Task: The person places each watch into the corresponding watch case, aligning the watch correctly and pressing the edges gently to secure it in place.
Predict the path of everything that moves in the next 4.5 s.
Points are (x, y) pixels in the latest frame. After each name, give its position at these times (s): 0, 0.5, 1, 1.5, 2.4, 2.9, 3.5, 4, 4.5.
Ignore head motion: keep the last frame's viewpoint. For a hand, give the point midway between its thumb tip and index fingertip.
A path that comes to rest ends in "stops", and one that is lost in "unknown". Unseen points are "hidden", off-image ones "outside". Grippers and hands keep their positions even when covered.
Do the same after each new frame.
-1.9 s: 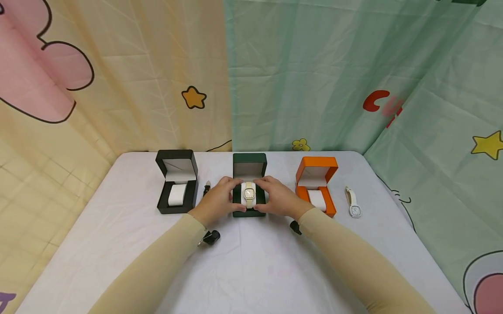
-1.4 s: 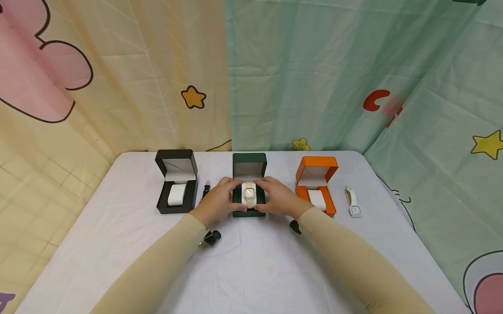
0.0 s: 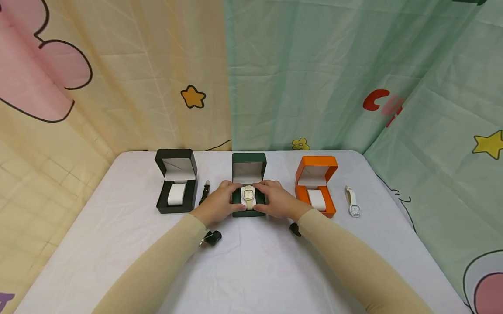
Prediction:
left hand: (243, 196) (243, 197) (243, 197) (243, 197) (243, 197) (242, 197) (239, 194) (232, 181) (232, 157)
right hand: (250, 197) (251, 197) (251, 198) (251, 198) (251, 197) (251, 197) (253, 195) (258, 182) (262, 152)

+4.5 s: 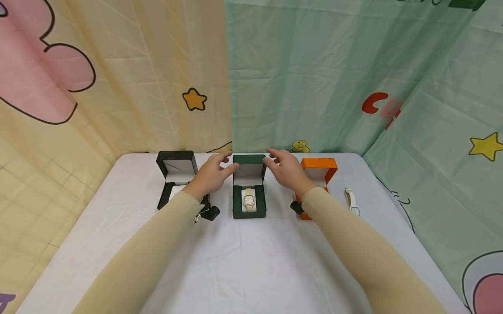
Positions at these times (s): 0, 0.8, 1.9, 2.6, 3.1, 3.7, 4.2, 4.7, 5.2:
left hand: (233, 158) (236, 158) (236, 164) (237, 171) (237, 177) (237, 185) (236, 195) (235, 201) (235, 202)
right hand: (263, 154) (260, 156) (260, 163) (260, 170) (260, 176) (260, 184) (260, 194) (259, 198) (259, 199)

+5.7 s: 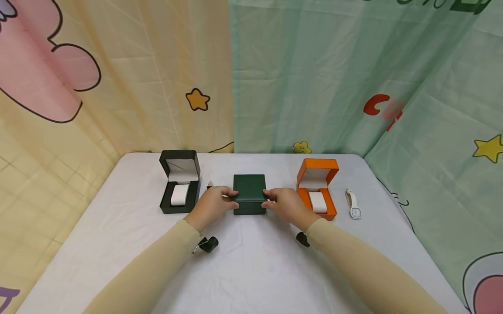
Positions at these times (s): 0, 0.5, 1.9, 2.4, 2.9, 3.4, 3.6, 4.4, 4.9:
black watch: (209, 187) (209, 187) (209, 187) (209, 187) (199, 202) (198, 202) (199, 202) (191, 199) (185, 193)
left hand: (237, 201) (237, 201) (171, 194) (175, 192) (176, 193) (176, 194) (175, 192) (172, 192) (185, 191)
right hand: (260, 199) (261, 199) (199, 205) (201, 206) (202, 204) (202, 205) (203, 205) (197, 202) (202, 192)

